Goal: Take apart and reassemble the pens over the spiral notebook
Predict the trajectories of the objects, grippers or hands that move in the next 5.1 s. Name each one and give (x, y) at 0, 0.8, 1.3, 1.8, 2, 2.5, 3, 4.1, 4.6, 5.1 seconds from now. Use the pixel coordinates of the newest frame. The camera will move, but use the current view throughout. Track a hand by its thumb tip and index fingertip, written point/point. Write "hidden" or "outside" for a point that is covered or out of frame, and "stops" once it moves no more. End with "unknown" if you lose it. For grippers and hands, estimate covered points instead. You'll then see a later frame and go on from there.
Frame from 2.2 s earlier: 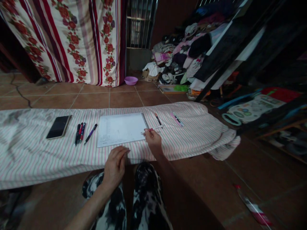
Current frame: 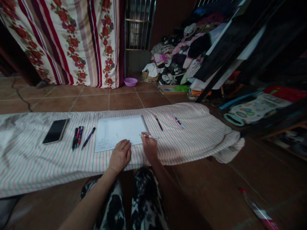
white pen with red accent: (149, 137) (145, 161) (138, 171) (136, 170) (140, 162) (143, 158) hidden (181, 124) (184, 120) (180, 118)
left hand: (129, 149)/(133, 144) (136, 173)/(141, 180) (135, 197)/(138, 197) (138, 198)/(135, 185) (140, 188)/(136, 173) (145, 181)/(140, 166) (134, 168)/(133, 161) (136, 153)/(135, 142) stops
right hand: (144, 135)/(141, 134) (140, 153)/(136, 144) (141, 164)/(133, 148) (142, 158)/(134, 148) (144, 152)/(137, 143) (148, 148)/(142, 140) (143, 149)/(140, 146) (185, 133)/(183, 131) (187, 125)/(185, 125) (183, 122)/(182, 123)

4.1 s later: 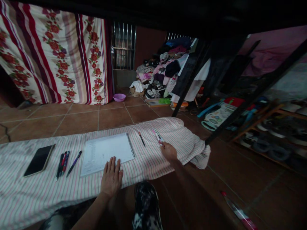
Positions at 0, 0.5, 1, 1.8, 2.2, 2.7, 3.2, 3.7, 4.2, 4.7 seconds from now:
white pen with red accent: (159, 139) (160, 131) (156, 128) stops
right hand: (162, 146)/(161, 145) (165, 138)/(164, 138) (162, 136)/(162, 136) (161, 136)/(161, 136) (162, 137)/(161, 137) stops

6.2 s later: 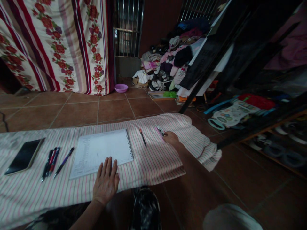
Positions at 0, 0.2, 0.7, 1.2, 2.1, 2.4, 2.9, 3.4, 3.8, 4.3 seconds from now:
black and white pen: (161, 132) (166, 129) (140, 147) (130, 154) (130, 151) (139, 146) (171, 132) (163, 133) stops
right hand: (165, 138)/(163, 137) (165, 132)/(165, 134) (133, 150)/(133, 150) (124, 156)/(122, 155) (125, 155)/(124, 156) (133, 152)/(131, 154) (171, 139)/(172, 137) (166, 139)/(166, 138) (167, 138)/(166, 138) (167, 137)/(167, 135)

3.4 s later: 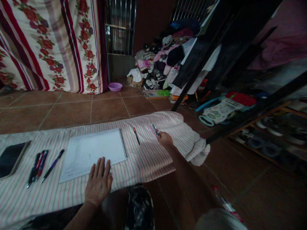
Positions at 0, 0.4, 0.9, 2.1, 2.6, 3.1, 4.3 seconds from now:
pale green pen: (155, 130) (155, 130) (155, 130) (158, 125) (143, 132) (124, 148) (123, 151)
right hand: (159, 136)/(159, 136) (160, 136)/(159, 136) (160, 134)/(160, 132) (161, 132)/(161, 131) (137, 138)/(138, 140) (119, 152)/(118, 152) (118, 155)/(117, 153)

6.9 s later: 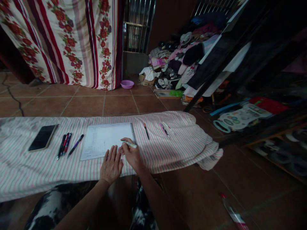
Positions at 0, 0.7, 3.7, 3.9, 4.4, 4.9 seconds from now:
pale green pen: (130, 144) hidden hidden hidden hidden (140, 154)

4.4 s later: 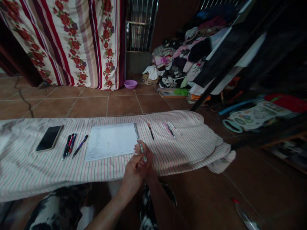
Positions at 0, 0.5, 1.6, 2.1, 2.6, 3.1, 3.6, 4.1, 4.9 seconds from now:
pale green pen: hidden (144, 156) (148, 158) (146, 157) (158, 155) (155, 148) (160, 147) (184, 140) (174, 130)
left hand: (147, 164)/(148, 154) (149, 168)/(151, 160) (153, 174)/(152, 160) (150, 170)/(151, 162) (156, 176)/(159, 166) (150, 172)/(156, 166) (135, 163)/(137, 149) (136, 165)/(137, 150) (136, 165)/(138, 150)

